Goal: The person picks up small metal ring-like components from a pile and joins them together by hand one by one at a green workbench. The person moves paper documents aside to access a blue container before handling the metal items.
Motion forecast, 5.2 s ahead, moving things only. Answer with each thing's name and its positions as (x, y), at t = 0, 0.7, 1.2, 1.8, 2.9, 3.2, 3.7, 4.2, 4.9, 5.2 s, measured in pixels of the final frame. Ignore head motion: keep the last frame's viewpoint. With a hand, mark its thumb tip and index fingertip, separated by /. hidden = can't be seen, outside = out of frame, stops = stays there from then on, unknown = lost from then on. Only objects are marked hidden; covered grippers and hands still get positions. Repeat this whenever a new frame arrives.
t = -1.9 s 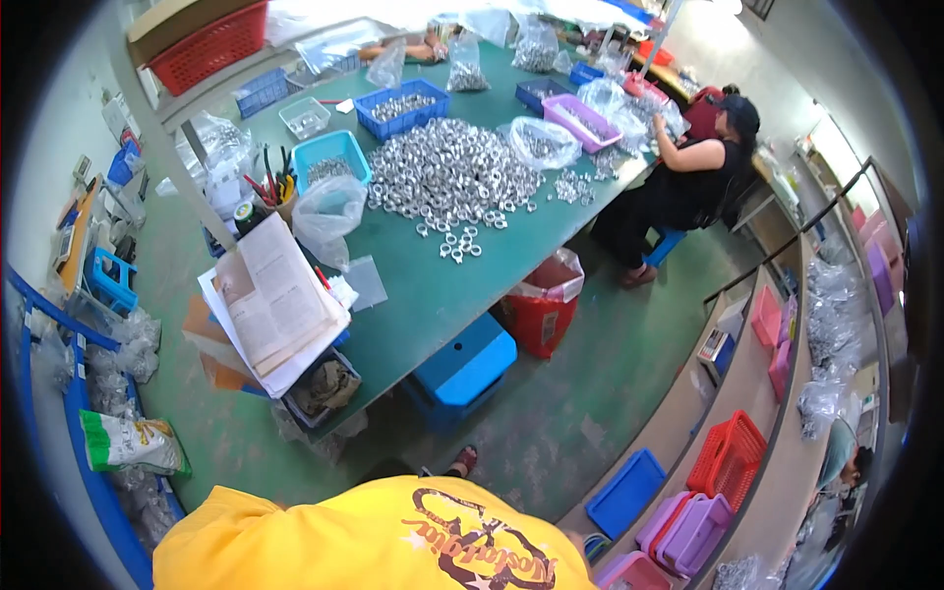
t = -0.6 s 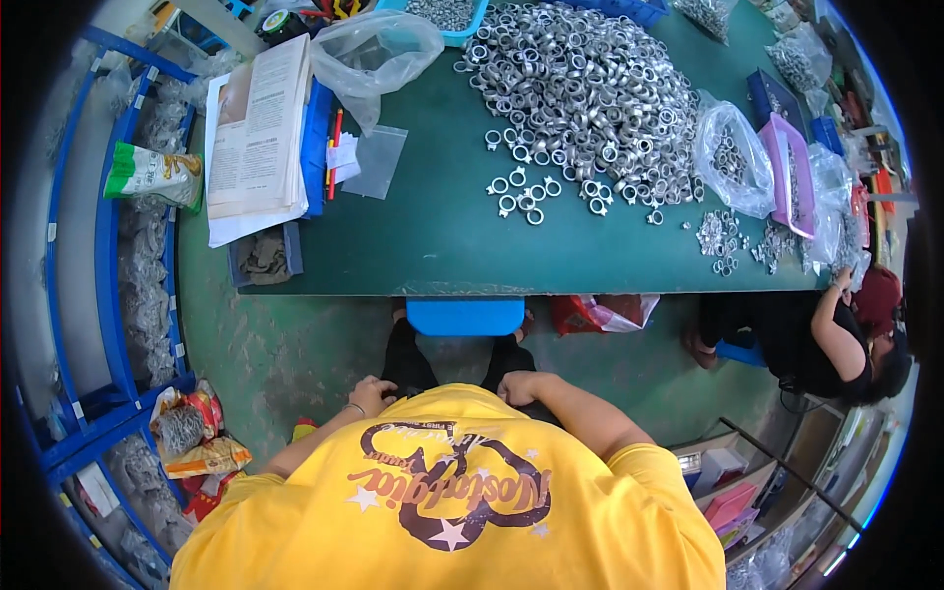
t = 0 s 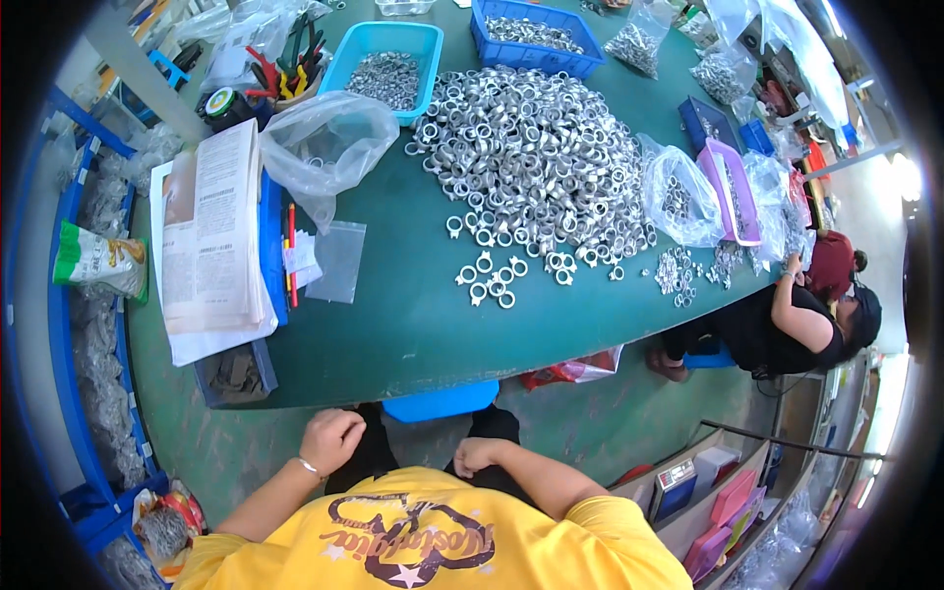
stack of printed papers: (211, 236) (211, 236) (211, 236) (211, 236) (211, 236) (211, 236) (202, 248) (196, 242) (174, 216) (174, 218)
blue plastic stool: (440, 400) (451, 417) (459, 428) hidden (451, 401) (451, 401) (451, 401) (451, 401) hidden hidden
left hand: (363, 427)/(357, 426) (379, 364)/(377, 328) (373, 369)/(372, 332) (370, 366)/(368, 331) (370, 383)/(370, 370) (303, 420)/(304, 413) (237, 406)/(239, 405) (193, 342)/(181, 325) (159, 299)/(151, 289) (218, 241)/(197, 233)
right hand: (466, 469)/(461, 472) (481, 342)/(486, 333) (486, 355)/(491, 347) (485, 353)/(488, 347) (378, 354)/(364, 336) (270, 317)/(233, 301) (256, 266)/(241, 264) (245, 282)/(238, 273) (208, 247)/(215, 236) (208, 244)/(216, 234)

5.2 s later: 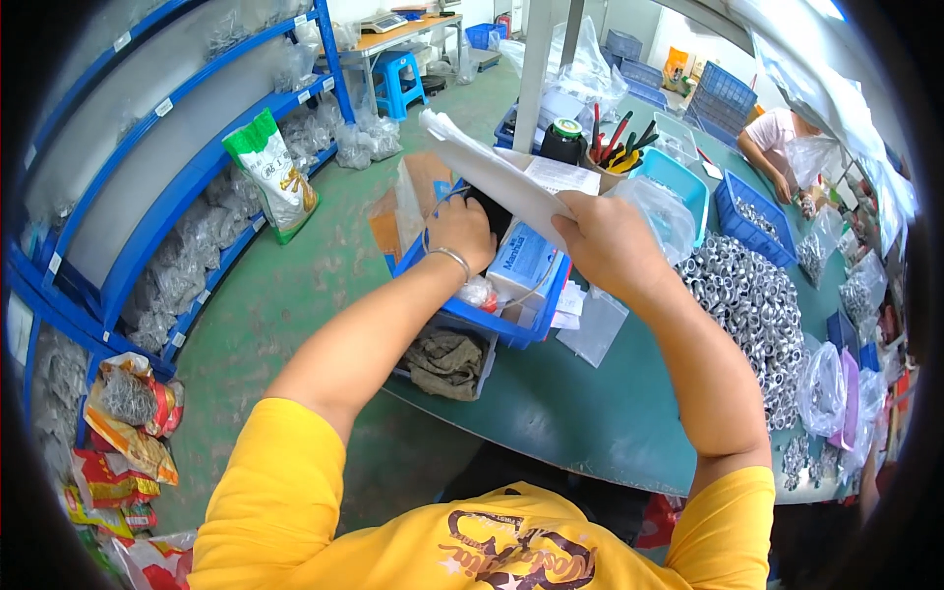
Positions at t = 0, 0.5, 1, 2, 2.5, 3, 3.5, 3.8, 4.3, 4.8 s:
stack of printed papers: (499, 177) (508, 165) (509, 162) (518, 168) (517, 177) (510, 182) (526, 189) (541, 167) (536, 182) (514, 244)
left hand: (489, 236)/(470, 214) (495, 233)/(475, 196) (484, 235)/(465, 191) (439, 194)/(437, 206) (436, 201)/(437, 209) (435, 198)/(423, 179) (476, 156)/(460, 138) (483, 141)/(465, 115) (470, 158)/(453, 136) (315, 237)/(323, 240)
right hand: (561, 220)/(566, 220) (584, 209)/(580, 206) (589, 208)/(584, 200) (600, 212)/(592, 206) (604, 217)/(598, 210) (598, 223)/(594, 218) (669, 342)/(671, 303) (676, 567)/(676, 565) (628, 543)/(640, 526) (659, 544)/(663, 544)

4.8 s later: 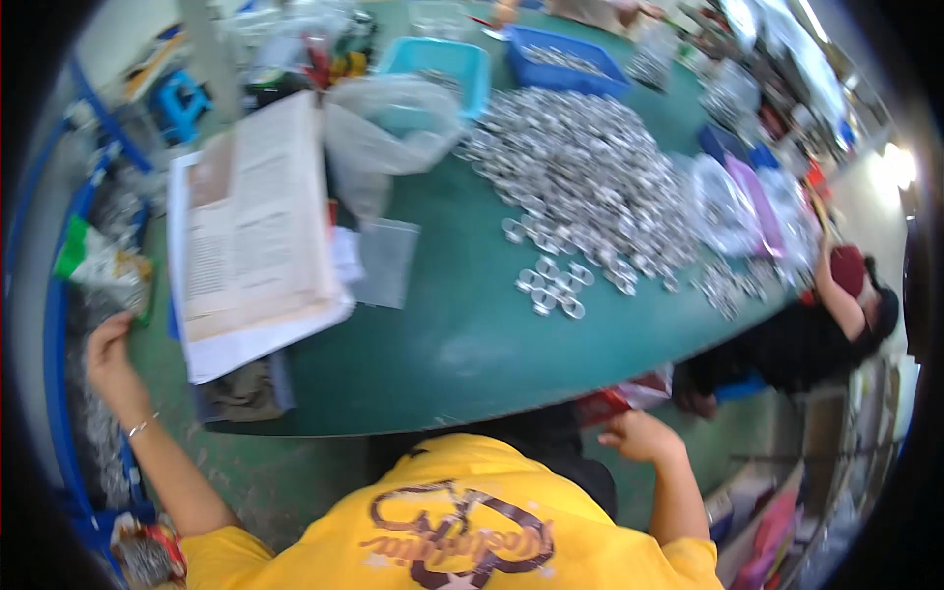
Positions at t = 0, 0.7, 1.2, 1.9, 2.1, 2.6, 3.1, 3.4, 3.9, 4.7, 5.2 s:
silver metal ring: hidden (669, 289) (669, 289) (669, 289) (669, 289) (669, 289) (669, 289) (666, 290) (627, 329) (629, 337) (621, 340)
left hand: (116, 331)/(120, 330) (521, 251)/(523, 218) (548, 306)/(544, 258) (552, 362)/(528, 268) (554, 363)/(530, 267) (543, 355)/(523, 268) stops
right hand: (603, 441)/(609, 438) (527, 305)/(533, 274) (544, 311)/(541, 274) (604, 235)/(626, 205) (569, 273)/(577, 241) (612, 275)/(626, 252) (571, 299)/(584, 277) (653, 302)/(664, 294) (613, 340)/(639, 329) (621, 345)/(641, 332) (612, 354)/(628, 348)

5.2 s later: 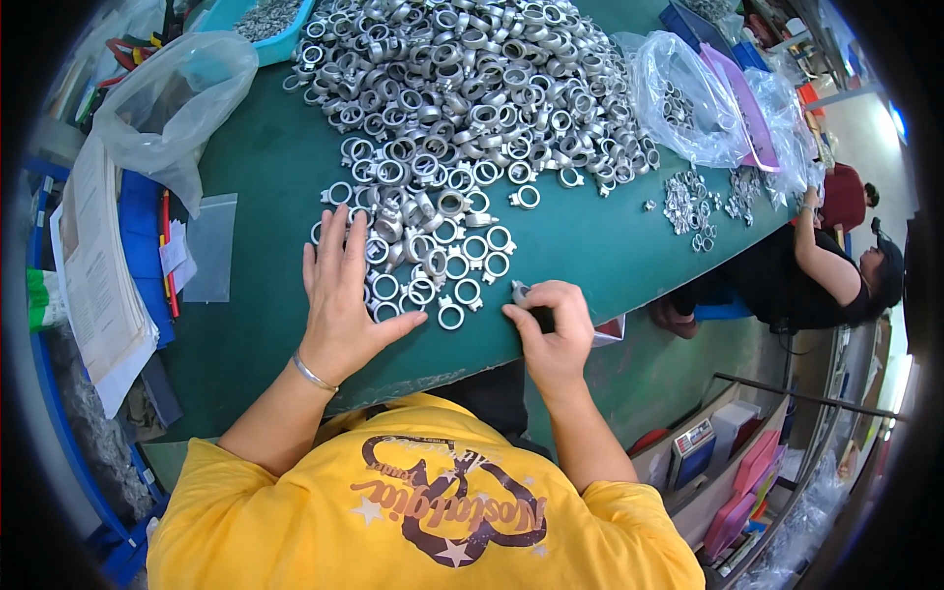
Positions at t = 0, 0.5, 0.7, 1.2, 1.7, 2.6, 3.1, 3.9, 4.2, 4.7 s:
silver metal ring: (521, 294) (510, 306) (517, 312) (520, 313) (520, 312) (537, 328) (543, 315) (552, 297) stops
silver metal ring: (497, 265) (497, 265) (497, 265) (497, 265) (497, 265) (497, 265) (496, 266) (521, 292) stops
right hand: (514, 308)/(533, 303) (499, 316)/(531, 294) (504, 320)/(542, 300) (536, 324)/(536, 291) (537, 315)/(527, 292) (543, 321)/(538, 304) (511, 266)/(509, 255) (524, 287)/(525, 272) stops

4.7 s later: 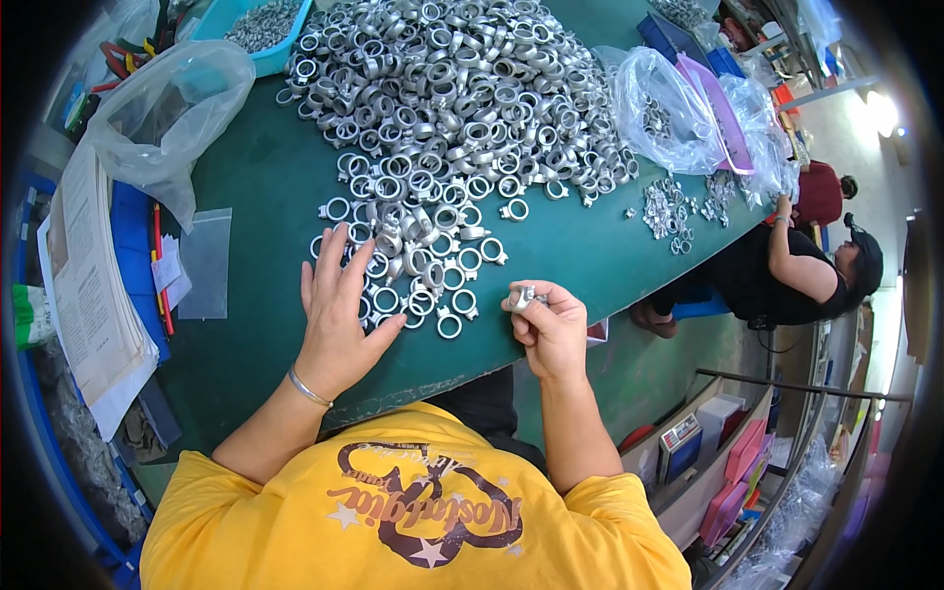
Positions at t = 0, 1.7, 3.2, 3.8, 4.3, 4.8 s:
silver metal ring: (541, 299) (527, 311) (488, 339) hidden hidden hidden
silver metal ring: (521, 298) (501, 298) (434, 343) (433, 344) stops
right hand: (517, 294)/(515, 281) (499, 298)/(512, 297) (451, 342)/(448, 330) (448, 350)/(447, 336) stops

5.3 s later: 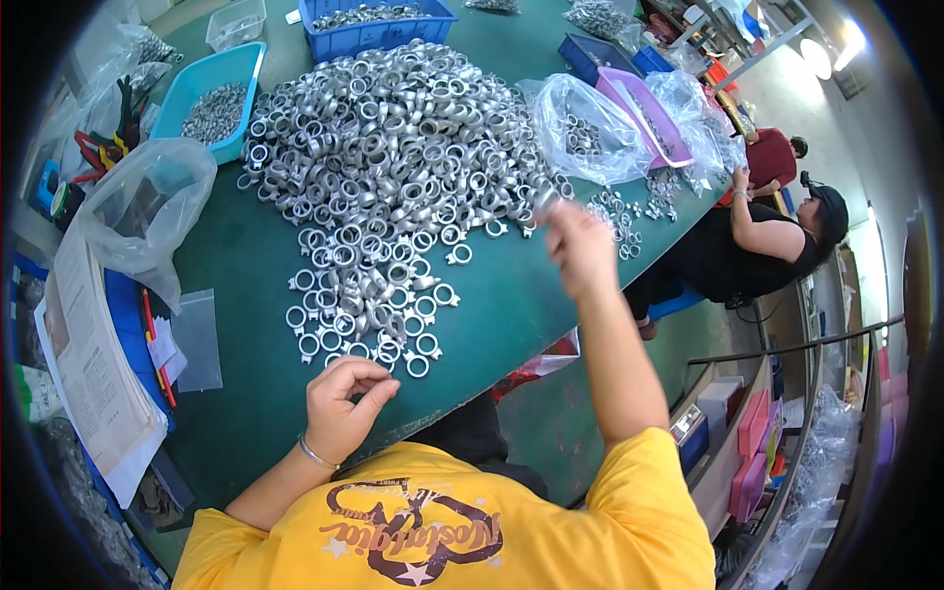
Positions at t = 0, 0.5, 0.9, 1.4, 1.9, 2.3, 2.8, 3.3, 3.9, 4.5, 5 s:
silver metal ring: hidden hidden hidden (470, 373) (449, 408) (435, 412) hidden hidden (451, 376) (427, 371) (407, 366)
silver metal ring: (444, 295) (444, 296) (437, 336) (426, 375) (402, 406) (380, 409) (440, 379) (462, 358) (416, 364) (380, 370) (364, 353)
left hand: (394, 384)/(386, 377) (376, 369)/(374, 363) (395, 375)/(391, 360) (429, 390)/(417, 352) (405, 406)/(394, 380) (390, 412)/(369, 382) (405, 389)/(396, 376) (380, 360)/(379, 353) (416, 382)/(413, 346) (369, 351)/(381, 332) (360, 336)/(363, 328)
right hand: (555, 214)/(542, 224) (455, 298)/(459, 290) (448, 331)/(445, 317) (436, 381)/(442, 362) (410, 412)/(418, 395) (398, 408)/(400, 390) (441, 378)/(417, 364) (478, 362)/(468, 352) (428, 360)/(428, 349) (391, 344)/(389, 336) (371, 366)/(385, 348)

